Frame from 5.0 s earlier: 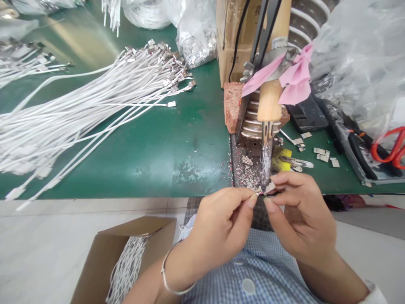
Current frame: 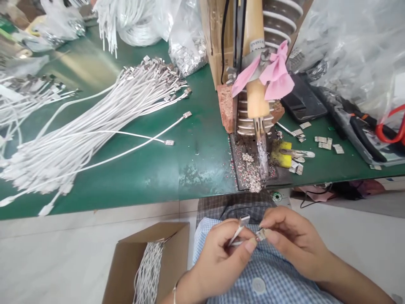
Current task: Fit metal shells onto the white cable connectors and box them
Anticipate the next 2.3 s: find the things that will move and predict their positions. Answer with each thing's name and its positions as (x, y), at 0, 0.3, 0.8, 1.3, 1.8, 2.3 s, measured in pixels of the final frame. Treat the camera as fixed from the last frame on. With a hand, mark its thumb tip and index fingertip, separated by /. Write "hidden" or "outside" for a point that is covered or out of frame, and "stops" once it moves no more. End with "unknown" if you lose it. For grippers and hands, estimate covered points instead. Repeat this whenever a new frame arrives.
pair of white cables: (239, 236) (238, 231) (238, 231) (235, 230) (239, 210) (245, 193)
left hand: (253, 239)/(252, 253) (250, 234)/(252, 245) (250, 234)/(252, 247) (248, 232)/(248, 240) (250, 211)/(251, 219) (256, 194)/(257, 201)
right hand: (267, 232)/(263, 232) (267, 230)/(265, 229) (270, 229)/(256, 234) (277, 226)/(266, 224) (272, 209)/(269, 213) (276, 199)/(275, 199)

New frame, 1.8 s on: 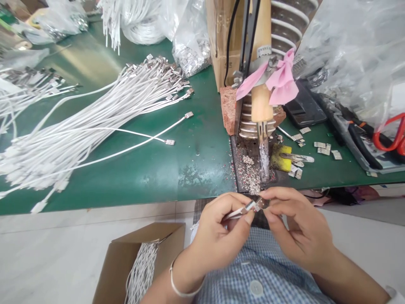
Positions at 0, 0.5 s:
pair of white cables: (239, 213) (246, 196)
left hand: (250, 214)/(251, 222) (257, 197)/(258, 204)
right hand: (272, 213)/(269, 216) (276, 202)/(276, 202)

